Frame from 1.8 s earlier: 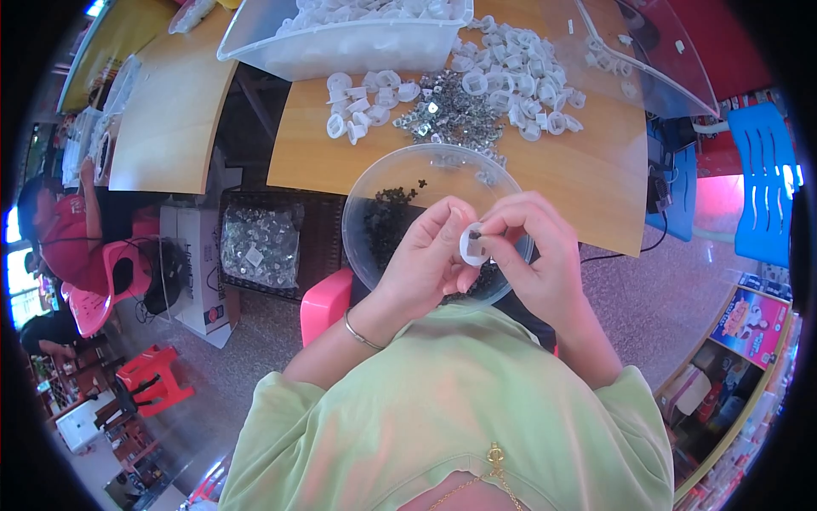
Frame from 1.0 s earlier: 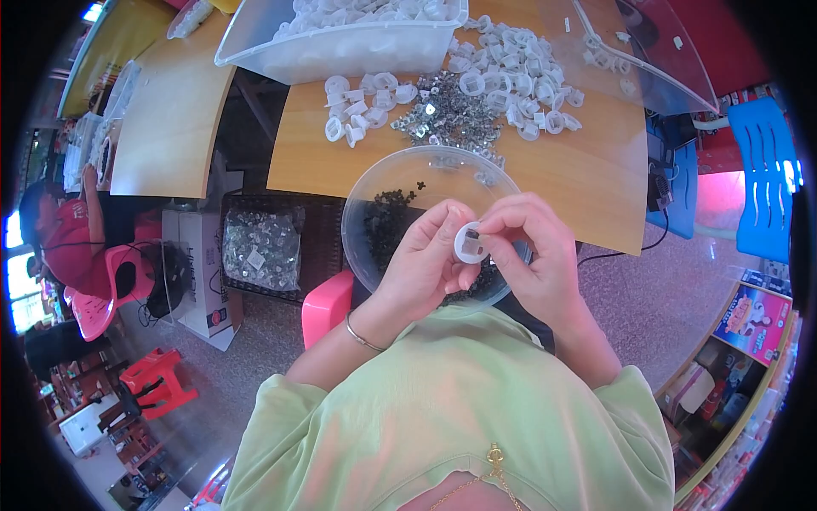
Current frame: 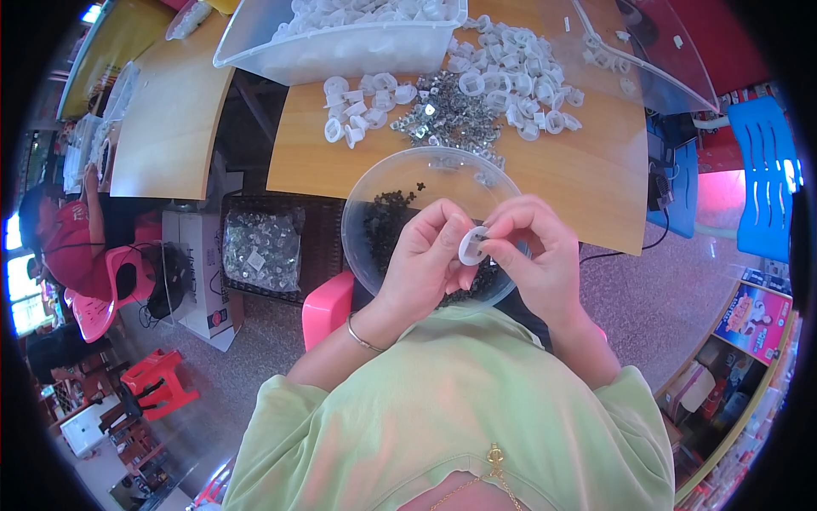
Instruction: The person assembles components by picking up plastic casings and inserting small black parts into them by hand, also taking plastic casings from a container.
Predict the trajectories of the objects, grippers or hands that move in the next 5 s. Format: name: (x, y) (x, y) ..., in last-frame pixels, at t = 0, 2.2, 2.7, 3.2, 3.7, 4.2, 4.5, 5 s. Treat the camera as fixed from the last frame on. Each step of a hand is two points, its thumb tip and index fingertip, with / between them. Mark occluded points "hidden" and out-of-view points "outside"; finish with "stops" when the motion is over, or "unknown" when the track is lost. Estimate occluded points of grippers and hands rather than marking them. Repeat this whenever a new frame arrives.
white round plastic casing: (472, 247) (485, 230) (481, 225) (483, 228) (485, 221) (478, 221) stops
left hand: (459, 209)/(468, 231) (477, 241)/(475, 228) (474, 235)/(471, 221) (468, 227)/(472, 217) (480, 236)/(474, 227) (470, 230)/(466, 217) (471, 230)/(466, 203) (468, 225)/(464, 200)
right hand: (485, 242)/(497, 232) (487, 236)/(506, 225) (491, 227)/(503, 214) (496, 224)/(498, 202) (495, 225)/(499, 205) (493, 224)/(493, 197) (487, 230)/(486, 199) (483, 233)/(480, 198)

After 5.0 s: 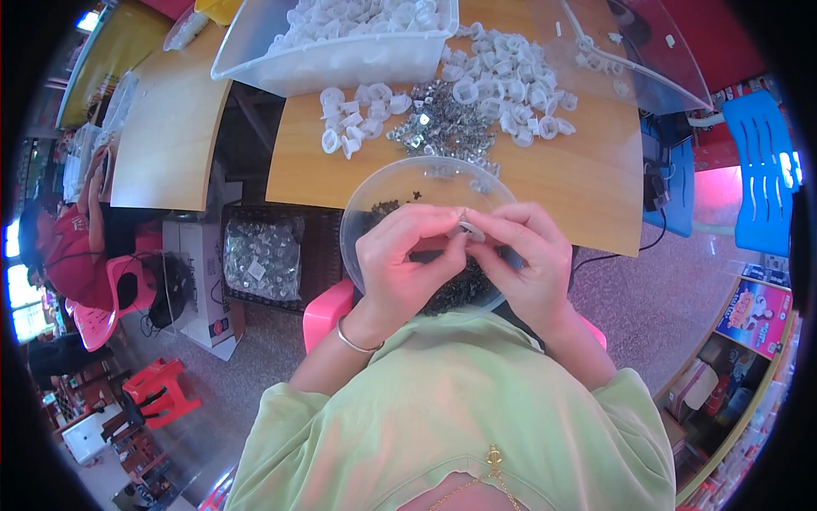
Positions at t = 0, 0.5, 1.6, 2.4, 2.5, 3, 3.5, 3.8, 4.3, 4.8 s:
white round plastic casing: (470, 231) (651, 39) hidden hidden hidden hidden hidden hidden hidden hidden
translucent bin of white casings: (340, 42) (340, 42) (335, 16) outside outside (270, 11) (254, 42) (251, 52) (246, 68) (235, 84)
left hand: (464, 236)/(460, 212) outside (388, 141)/(377, 118) (343, 129)/(322, 110) (342, 130)/(325, 114) unknown
right hand: (479, 243)/(475, 209) (660, 42)/(662, 25) (437, 13)/(437, 10) (502, 16)/outside (514, 29)/outside (552, 118)/(577, 17) (543, 148)/(575, 34) unknown

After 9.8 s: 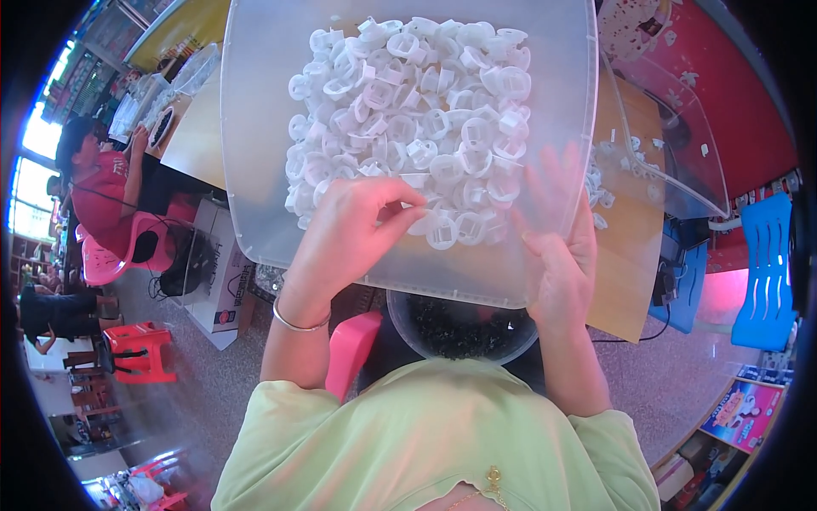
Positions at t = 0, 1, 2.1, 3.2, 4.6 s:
translucent bin of white casings: (408, 135) (405, 131) (401, 132) (416, 50) (441, 89)
left hand: (420, 212)/(418, 200) (452, 292)/(447, 247) (448, 302)/(446, 260) (426, 178)/(410, 146) (455, 242)/(456, 207)
right hand: (536, 237)/(567, 152) (538, 237)/(567, 151) (538, 237)/(571, 152) (521, 72)/(528, 40) (566, 215)/(573, 202)

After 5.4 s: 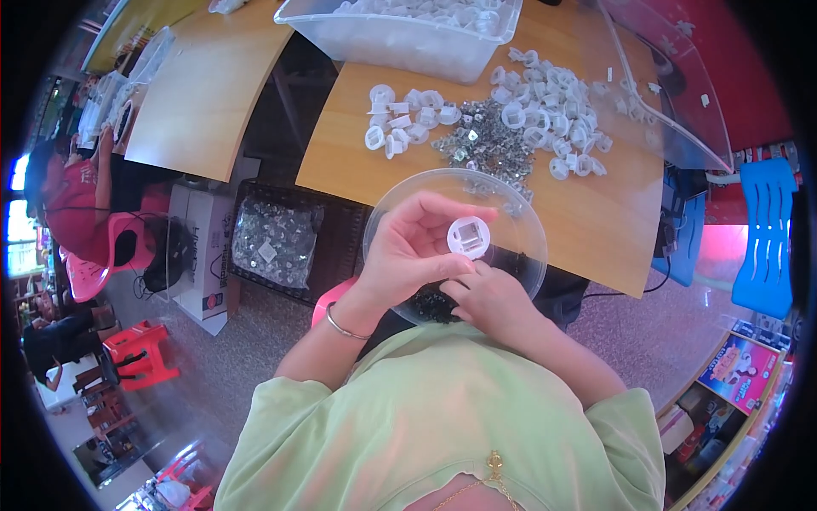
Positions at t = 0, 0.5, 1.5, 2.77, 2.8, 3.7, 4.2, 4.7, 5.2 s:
white round plastic casing: (468, 238) (468, 235) (457, 221) (488, 233) (488, 233) (493, 233) (492, 232) (502, 221) (499, 224)
small black insert: hidden hidden (517, 250) (503, 227) (503, 227) (503, 224) (501, 222) (508, 213) hidden
left hand: (473, 267)/(467, 201) (460, 254)/(471, 201) (438, 227)/(449, 192) (481, 249)/(478, 215) (482, 249)/(477, 215) (491, 254)/(492, 216) (492, 254)/(492, 221) (490, 242)/(487, 207) (489, 233)/(491, 209)
right hand: (464, 302)/(462, 288) (460, 299)/(459, 294) (523, 247)/(518, 233) (515, 231)/(520, 220) (514, 231)/(520, 220) (509, 228)/(520, 223) (508, 226)/(517, 222) (512, 225)/(512, 192) (504, 231)/(509, 204)

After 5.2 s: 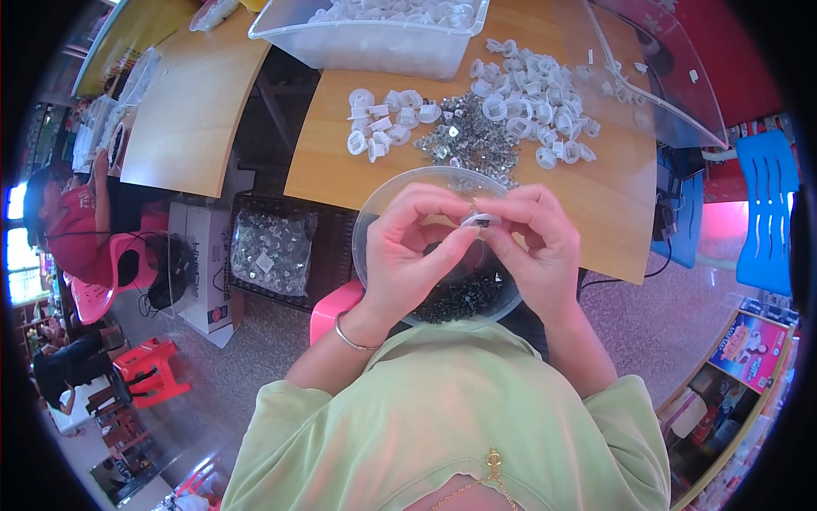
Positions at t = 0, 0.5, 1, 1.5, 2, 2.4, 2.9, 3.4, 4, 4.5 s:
white round plastic casing: (480, 221) (476, 217) (474, 212) (476, 212) (483, 223) (480, 225) (481, 222) (653, 73) hidden hidden
white round plastic casing: (546, 157) (546, 157) (546, 157) (546, 157) (546, 157) (546, 157) (546, 157) (546, 157) (546, 160) (543, 177)
left hand: (470, 230)/(469, 206) (466, 230)/(467, 210) (464, 226)/(465, 208) (468, 224)/(466, 210) (470, 235)/(469, 225) (463, 227)/(468, 206) (464, 224)/(471, 201) (447, 214)/(453, 202) (453, 224)/(458, 208) (463, 227)/(468, 211)
right hand: (486, 227)/(488, 200) (486, 224)/(491, 204) (483, 220)/(488, 197) (485, 216)/(492, 197) (487, 231)/(506, 219) (485, 228)/(496, 203) (483, 224)/(491, 198) (677, 76)/(681, 70) (546, 180)/(552, 162) (550, 184)/(555, 173)

